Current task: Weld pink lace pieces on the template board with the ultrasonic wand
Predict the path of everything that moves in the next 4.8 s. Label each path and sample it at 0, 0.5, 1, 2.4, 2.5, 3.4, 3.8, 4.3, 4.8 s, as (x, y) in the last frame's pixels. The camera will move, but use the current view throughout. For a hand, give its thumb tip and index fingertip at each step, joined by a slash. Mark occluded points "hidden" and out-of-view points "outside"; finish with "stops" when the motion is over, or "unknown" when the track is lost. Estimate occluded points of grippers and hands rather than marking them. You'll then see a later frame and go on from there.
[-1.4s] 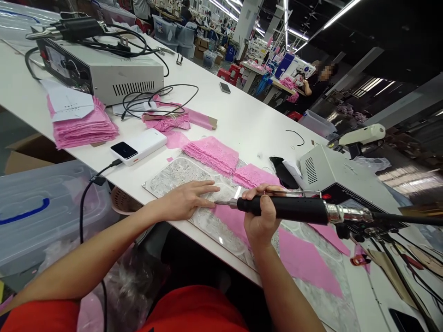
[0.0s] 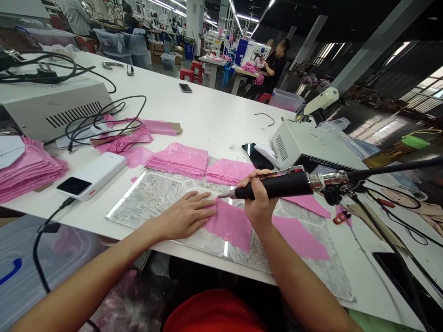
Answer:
black ultrasonic welding wand: (285, 185) (282, 184) (281, 185) (358, 213) (359, 214) (348, 210) (361, 216) (357, 215) (353, 215)
left hand: (209, 220)/(218, 212) (209, 220)/(218, 213) (209, 220)/(218, 212) (241, 229)/(246, 223) (242, 230)/(246, 224) (241, 229)/(248, 222) (244, 258)/(257, 247) (237, 264)/(253, 253) (238, 265)/(252, 255)
right hand: (253, 178)/(258, 176) (251, 178)/(255, 176) (249, 179)/(255, 178) (317, 202)/(320, 198) (319, 203)/(321, 199) (308, 199)/(311, 199) (319, 208)/(320, 205) (314, 210)/(315, 205) (313, 209)/(314, 205)

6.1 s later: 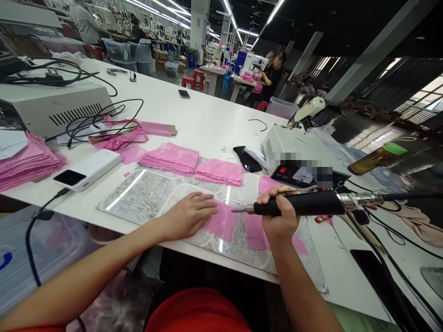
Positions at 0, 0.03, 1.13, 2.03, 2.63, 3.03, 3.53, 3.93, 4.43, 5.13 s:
black ultrasonic welding wand: (308, 204) (306, 203) (298, 198) (289, 198) (290, 198) (273, 188) (268, 187) (256, 181) (247, 181) (239, 184)
left hand: (209, 218)/(219, 214) (210, 216)/(219, 213) (215, 220)/(224, 216) (215, 229)/(225, 216) (199, 224)/(209, 210) (190, 224)/(201, 209) (189, 224)/(199, 209) (174, 229)/(187, 215) (174, 228)/(187, 215) (170, 228)/(184, 217)
right hand: (278, 197)/(281, 193) (275, 195)/(278, 192) (269, 190)/(272, 187) (262, 189)/(266, 187) (263, 189)/(266, 188) (247, 182)/(250, 181) (243, 182)/(248, 182) (231, 176)/(236, 174) (224, 177)/(228, 176) (217, 181)/(221, 179)

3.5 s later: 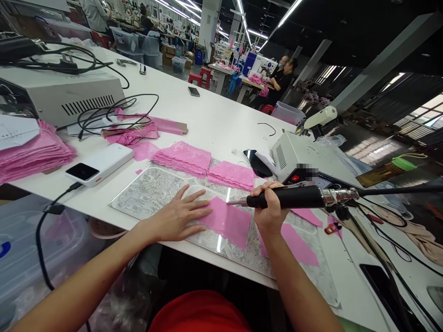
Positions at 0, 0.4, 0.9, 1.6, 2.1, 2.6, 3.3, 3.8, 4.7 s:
black ultrasonic welding wand: (294, 197) (284, 190) (272, 189) (265, 192) (263, 191) (267, 193) (369, 221) (398, 225) (352, 215)
left hand: (204, 228)/(214, 213) (189, 232)/(203, 218) (189, 231)/(202, 218) (185, 231)/(200, 220) (186, 230)/(198, 219) (182, 227)/(196, 219) (251, 241)/(261, 235) (270, 237)/(271, 229) (267, 239)/(273, 232)
right hand: (266, 189)/(271, 189) (255, 182)/(260, 181) (247, 183)/(251, 182) (241, 186)/(244, 184) (237, 186)/(242, 187) (241, 187)/(245, 184) (337, 206)/(334, 204) (366, 207)/(362, 207) (323, 204)/(323, 201)

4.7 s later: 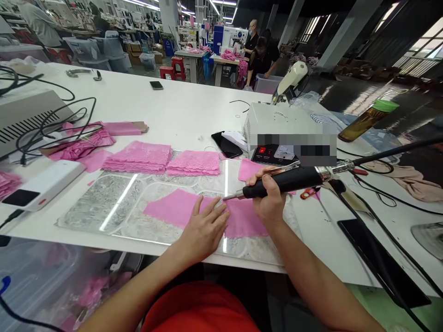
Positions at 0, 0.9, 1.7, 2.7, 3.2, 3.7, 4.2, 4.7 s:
black ultrasonic welding wand: (292, 180) (350, 171) (356, 168) (350, 184) (351, 182) (375, 184) (425, 215) (417, 217)
left hand: (225, 222)/(233, 214) (224, 221)/(232, 213) (253, 220)/(258, 216) (265, 223)/(266, 215) (264, 223)/(266, 215) (247, 235)/(253, 226) (233, 238)/(244, 231) (232, 238)/(245, 230)
right hand: (264, 175)/(267, 171) (312, 168)/(316, 169) (319, 167)/(322, 167) (315, 178)/(319, 175) (312, 177)/(316, 178) (332, 179)/(333, 178) (370, 206)/(369, 203) (362, 207)/(361, 204)

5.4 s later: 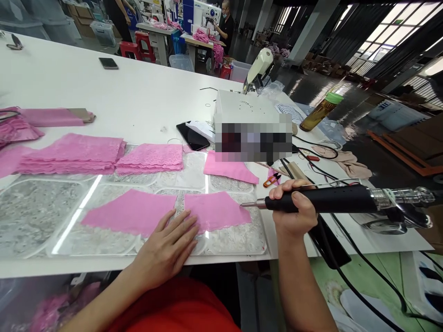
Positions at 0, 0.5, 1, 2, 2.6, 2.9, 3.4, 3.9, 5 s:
black ultrasonic welding wand: (329, 199) (321, 196) (316, 194) (301, 189) (280, 184) (287, 184) (287, 184) (279, 184) (266, 185)
left hand: (192, 239)/(203, 228) (193, 239)/(203, 228) (192, 239)/(202, 228) (190, 240)/(200, 228) (194, 227)/(203, 219) (209, 218)/(211, 209) (209, 219)/(211, 206) (210, 220)/(210, 206) (201, 220)/(200, 206)
right hand: (294, 195)/(295, 189) (286, 192)/(288, 187) (281, 192)/(283, 187) (267, 185)/(271, 181) (249, 180)/(253, 175) (256, 179)/(260, 174) (257, 179)/(259, 173) (250, 181)/(253, 175) (237, 181)/(241, 176)

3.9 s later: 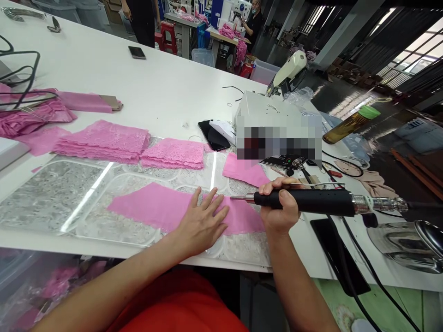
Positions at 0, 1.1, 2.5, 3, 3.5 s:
black ultrasonic welding wand: (316, 201) (305, 200) (285, 196) (281, 195) (288, 201)
left hand: (227, 223)/(228, 209) (218, 221)/(218, 207) (202, 254)/(209, 235) (201, 255)/(208, 237) (200, 258)/(208, 240)
right hand: (281, 192)/(284, 186) (268, 190)/(273, 185) (246, 192)/(251, 187) (242, 192)/(247, 188) (251, 202)/(253, 196)

